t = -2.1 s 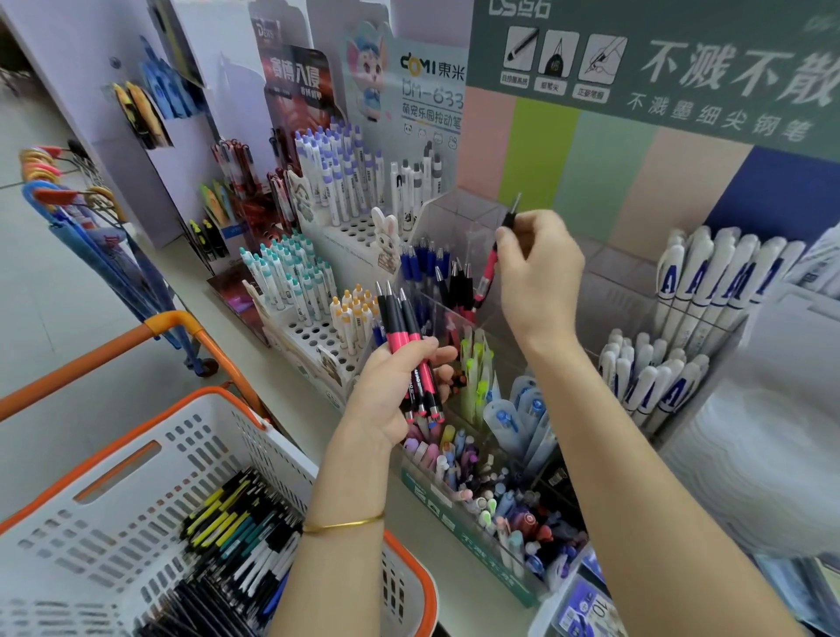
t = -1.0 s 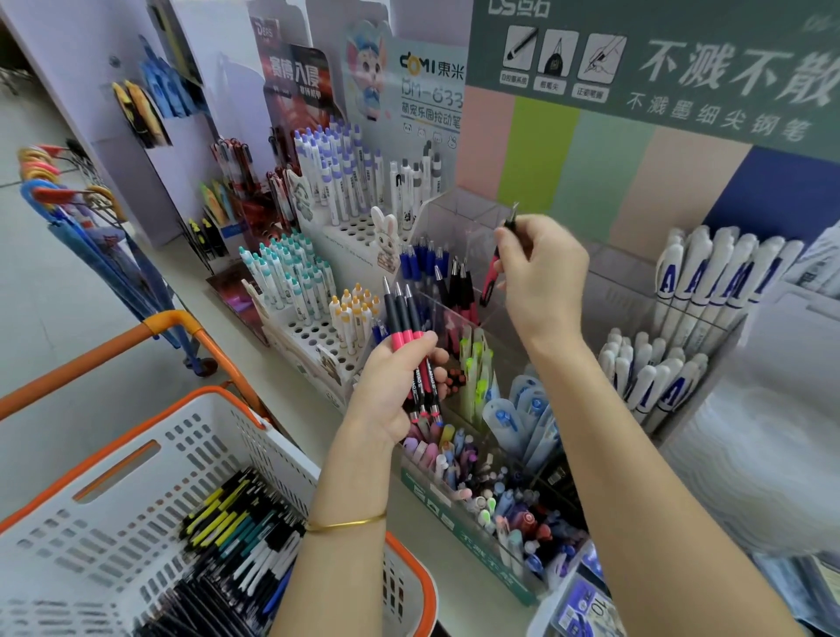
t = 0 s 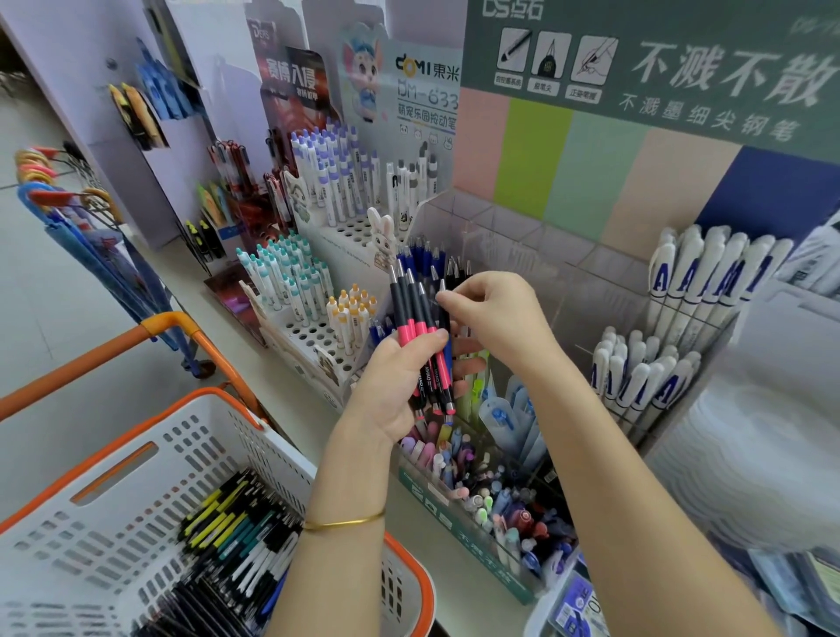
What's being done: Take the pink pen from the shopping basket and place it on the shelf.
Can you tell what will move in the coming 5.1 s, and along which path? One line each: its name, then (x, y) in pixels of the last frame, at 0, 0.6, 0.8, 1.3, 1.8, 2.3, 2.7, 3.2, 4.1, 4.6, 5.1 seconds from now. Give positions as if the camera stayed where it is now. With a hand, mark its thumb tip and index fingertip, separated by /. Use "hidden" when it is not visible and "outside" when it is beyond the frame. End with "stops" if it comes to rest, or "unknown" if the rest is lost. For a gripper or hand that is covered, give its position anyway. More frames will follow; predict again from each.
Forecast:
blue pen with black grip: (446, 344) (518, 268) (503, 321) (501, 325) (500, 330) (500, 330) (500, 330) (500, 330) (500, 330) hidden hidden
pink pen with black grip: hidden hidden hidden (447, 343) (486, 258) hidden hidden hidden hidden hidden hidden
pink pen with black grip: hidden hidden hidden hidden hidden (425, 337) (430, 334) (472, 288) hidden hidden hidden
pink pen with black grip: hidden hidden hidden hidden hidden hidden hidden hidden hidden (409, 347) (446, 297)
bunch of pink pens: (420, 341) (416, 341) (420, 340) (426, 340) (409, 346) (408, 342) (409, 340) (398, 334) (400, 335) (403, 347) (425, 347)
left hand: (449, 331)/(458, 329) (443, 331)/(449, 329) (446, 329)/(451, 325) (456, 331)/(466, 326) (435, 331)/(442, 323) (434, 326)/(451, 324) (438, 323)/(458, 324) (429, 320)/(432, 329) (426, 317)/(442, 319) (420, 323)/(446, 321) (448, 325)/(464, 325)
right hand: (440, 289)/(441, 307) (526, 226)/(534, 233) (507, 281)/(522, 300) (466, 280)/(471, 306) (491, 226)/(488, 235) (464, 295)/(473, 311) (431, 276)/(439, 310) (475, 248)/(478, 252) (502, 218)/(501, 217) (464, 284)/(470, 291) (460, 263)/(454, 271)

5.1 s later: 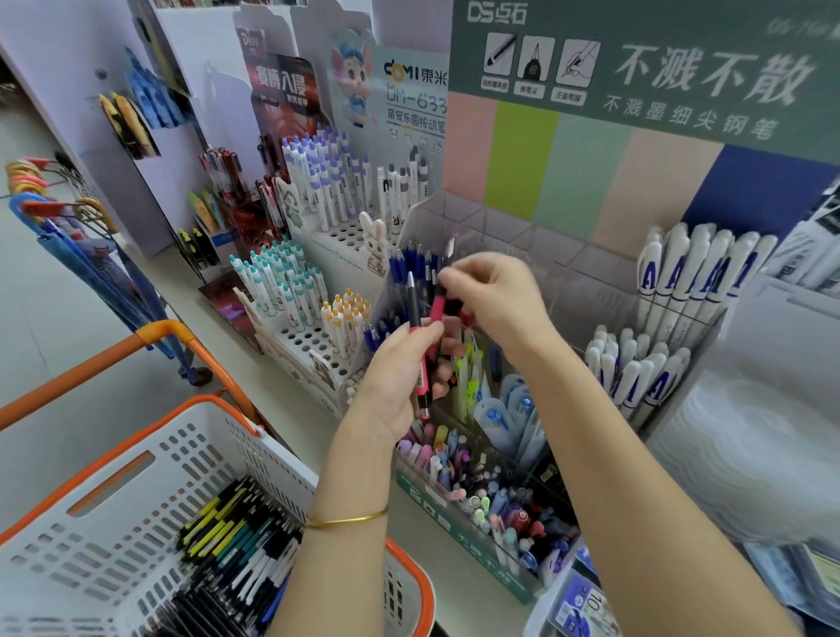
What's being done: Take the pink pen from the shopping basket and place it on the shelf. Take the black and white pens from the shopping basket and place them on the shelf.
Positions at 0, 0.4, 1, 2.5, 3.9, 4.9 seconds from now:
pink pen with black grip: (438, 299) (467, 296) hidden hidden hidden hidden
bunch of pink pens: (419, 349) (406, 338) (436, 320) hidden hidden hidden
pink pen with black grip: hidden hidden hidden (286, 582) (286, 582) (239, 554)
bunch of blue pens: hidden hidden hidden (264, 599) (326, 597) (271, 566)
left hand: (441, 328)/(457, 327) (418, 317)/(425, 326) (442, 323)/(448, 314) (314, 605)/(325, 595) (313, 617)/(286, 573) (296, 554)/(291, 542)
right hand: (451, 265)/(446, 273) (471, 259)/(474, 267) (440, 281)/(438, 294) (326, 525)/(304, 526) (314, 542)/(309, 524) (300, 533)/(286, 525)

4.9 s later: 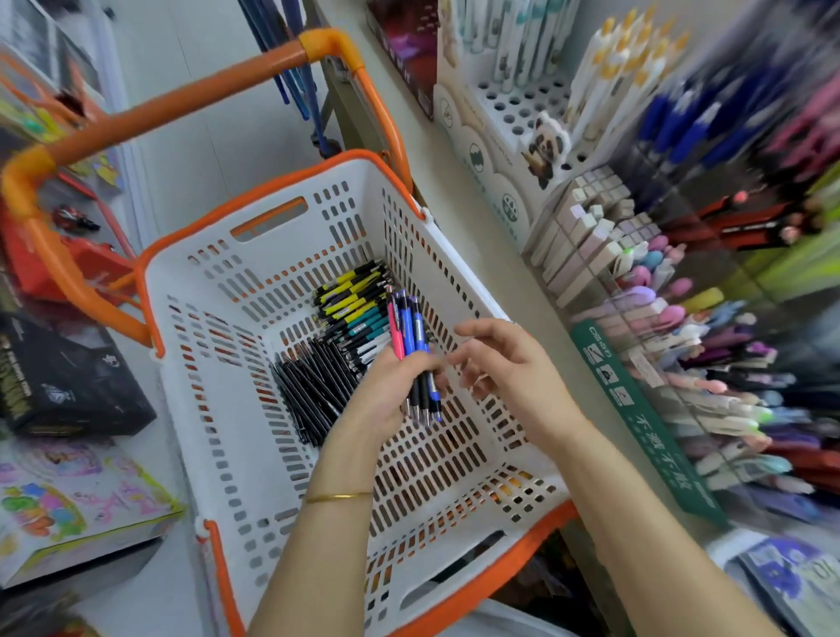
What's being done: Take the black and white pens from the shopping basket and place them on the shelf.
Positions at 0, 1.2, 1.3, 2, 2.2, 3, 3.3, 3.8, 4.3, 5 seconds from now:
pink pen with black grip: (395, 335) (729, 332) (719, 337) (609, 312) (583, 291) (609, 344) (565, 345) (513, 307) (593, 326) (521, 320)
bunch of blue pens: (417, 357) (721, 373) (714, 377) (618, 342) (613, 325) (618, 382) (584, 378) (545, 329) (614, 370) (558, 340)
left hand: (447, 357)/(441, 343) (748, 427)/(781, 419) (741, 432)/(773, 424) (677, 310)/(706, 337) (651, 280)/(714, 281) (709, 388)/(677, 348) (658, 363)/(646, 342) (593, 293)/(609, 271) (674, 348)/(663, 323) (584, 282)/(669, 299)
right hand: (468, 343)/(455, 328) (714, 306)/(708, 299) (716, 312)/(710, 265) outside (706, 321)/(750, 323) (639, 237)/(629, 246) outside (649, 383)/(633, 367) (614, 240)/(628, 240) (639, 342)/(668, 337)

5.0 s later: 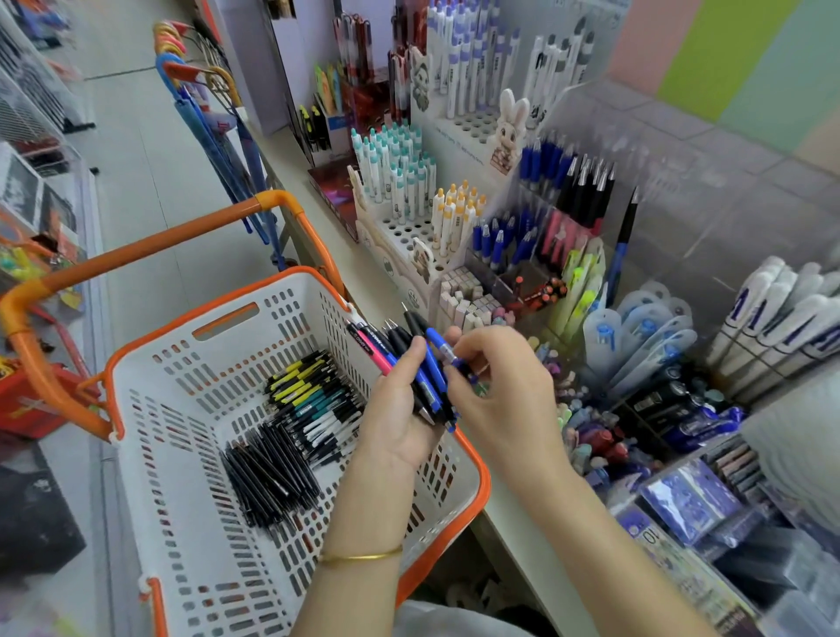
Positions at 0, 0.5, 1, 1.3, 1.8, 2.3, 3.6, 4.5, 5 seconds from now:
pink pen with black grip: (375, 355) (411, 349) (417, 351) (398, 353) (389, 351) (443, 311) (540, 275) (674, 146) hidden
bunch of blue pens: (415, 373) (451, 389) (451, 391) (433, 384) (422, 369) (453, 394) (510, 272) (537, 243) (542, 246)
left hand: (428, 336)/(463, 337) (470, 366)/(479, 350) (475, 380)/(490, 370) (449, 359)/(457, 355) (441, 349)/(455, 347) (478, 384)/(475, 372) (559, 291)/(544, 274) (571, 244)/(565, 246) (576, 243)/(571, 242)
right hand: (453, 365)/(458, 357) (419, 301)/(408, 284) (435, 254)/(438, 269) (490, 261)/(502, 273) (451, 370)/(459, 375) (442, 249)/(452, 247) (531, 286)/(500, 275) (694, 116)/(679, 136) (594, 207)/(620, 223)

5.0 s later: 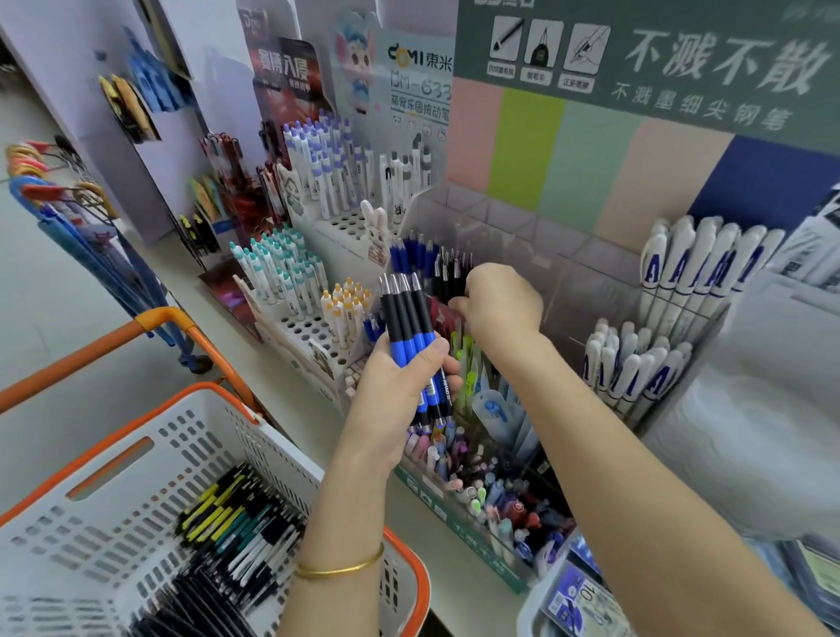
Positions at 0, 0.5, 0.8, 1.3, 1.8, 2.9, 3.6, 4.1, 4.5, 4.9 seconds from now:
bunch of blue pens: (415, 347) (437, 349) (410, 345) (427, 343) (429, 345) (427, 352) (427, 348) (439, 349) (438, 351) (431, 344)
blue pen with black grip: hidden (457, 341) (515, 260) (496, 334) hidden hidden hidden hidden hidden hidden
blue pen with black grip: hidden hidden hidden (448, 341) (487, 294) hidden hidden hidden hidden hidden
blue pen with black grip: hidden hidden hidden hidden hidden (497, 287) (489, 333) hidden hidden hidden
blue pen with black grip: hidden hidden hidden hidden hidden hidden hidden (450, 345) (485, 303) hidden
left hand: (442, 340)/(440, 337) (470, 344)/(463, 333) (442, 339)/(433, 333) (456, 340)/(455, 334) (456, 338)/(460, 338) (451, 340)/(451, 346) (452, 337)/(452, 340) (464, 340)/(466, 338) (467, 343)/(471, 344) (457, 338)/(453, 340)
right hand: (461, 292)/(481, 307) (449, 308)/(448, 319) (518, 225)/(515, 235) (495, 293)/(508, 318) (504, 256)/(491, 265) (508, 254)/(502, 262) (494, 296)/(509, 305) (498, 296)/(492, 298) (493, 271)/(486, 280) (505, 286)/(514, 292)

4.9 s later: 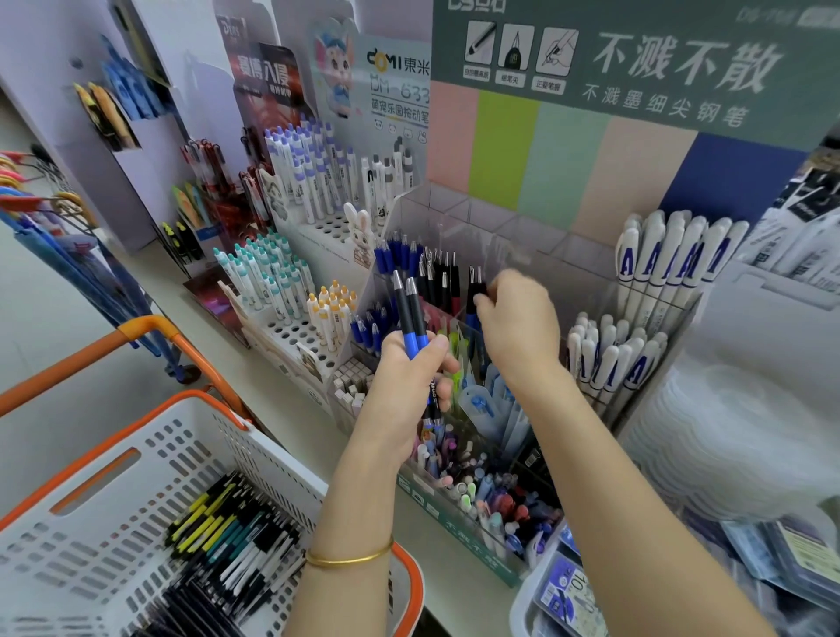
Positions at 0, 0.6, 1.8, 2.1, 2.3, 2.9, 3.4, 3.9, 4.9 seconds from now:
bunch of blue pens: (416, 343) (421, 344) (414, 343) (425, 348) (432, 341) (495, 276) hidden hidden hidden
blue pen with black grip: hidden (428, 344) (474, 288) (491, 301) hidden hidden hidden hidden hidden
left hand: (442, 336)/(438, 338) (448, 330)/(468, 336) (448, 334)/(462, 335) (442, 357)/(433, 351) (430, 359)/(433, 344) (447, 350)/(449, 328) (437, 354)/(441, 332) (428, 362)/(430, 342) (267, 595)/(241, 543)
right hand: (487, 284)/(497, 290) (447, 297)/(447, 300) (492, 242)/(486, 252) (491, 263)/(495, 276) (479, 300)/(495, 314) (513, 229)/(502, 251) (483, 302)/(495, 309) (465, 303)/(458, 303) (284, 554)/(277, 554)

